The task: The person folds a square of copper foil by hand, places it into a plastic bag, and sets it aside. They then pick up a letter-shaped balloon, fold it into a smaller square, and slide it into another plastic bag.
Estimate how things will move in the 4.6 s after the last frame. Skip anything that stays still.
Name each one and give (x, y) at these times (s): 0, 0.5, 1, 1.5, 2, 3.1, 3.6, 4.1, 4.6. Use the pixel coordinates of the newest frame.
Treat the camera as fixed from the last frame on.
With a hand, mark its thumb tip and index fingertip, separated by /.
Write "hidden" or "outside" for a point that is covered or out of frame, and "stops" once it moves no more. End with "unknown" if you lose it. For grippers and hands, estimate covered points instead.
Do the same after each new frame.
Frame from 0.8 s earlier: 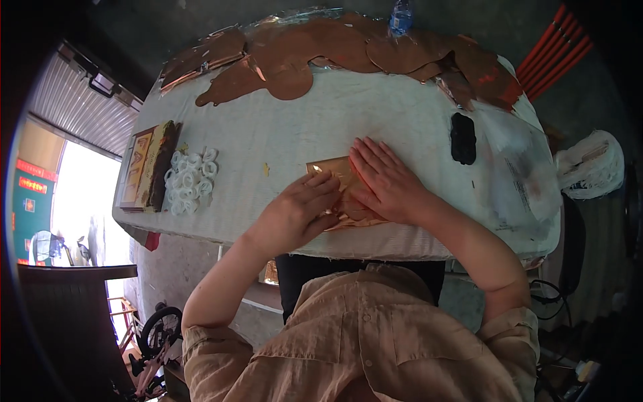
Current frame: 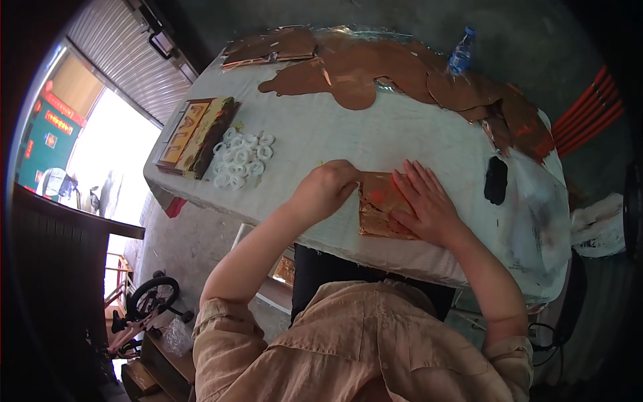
left hand: (354, 186)/(356, 180) (357, 189)/(359, 182) (363, 187)/(364, 184) (365, 193)/(362, 188) (362, 196)/(365, 189) (362, 199)/(375, 189) (363, 199)/(369, 192) (366, 201)/(369, 194) (359, 201)/(371, 193)

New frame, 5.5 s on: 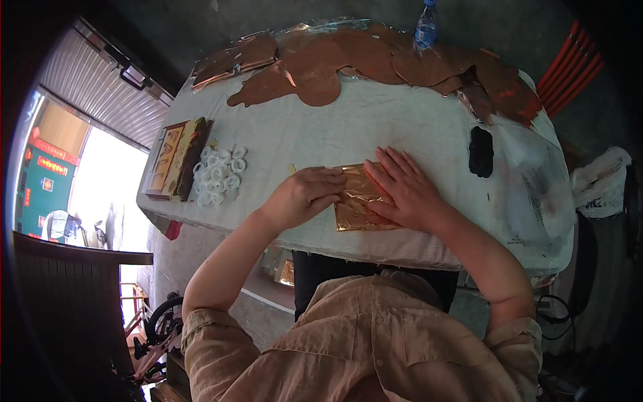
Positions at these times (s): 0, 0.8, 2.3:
folded copper foil square: (367, 197) (356, 246) (392, 146)
left hand: (334, 198)/(341, 188) (326, 259)/(333, 238) (373, 180)/(377, 176)

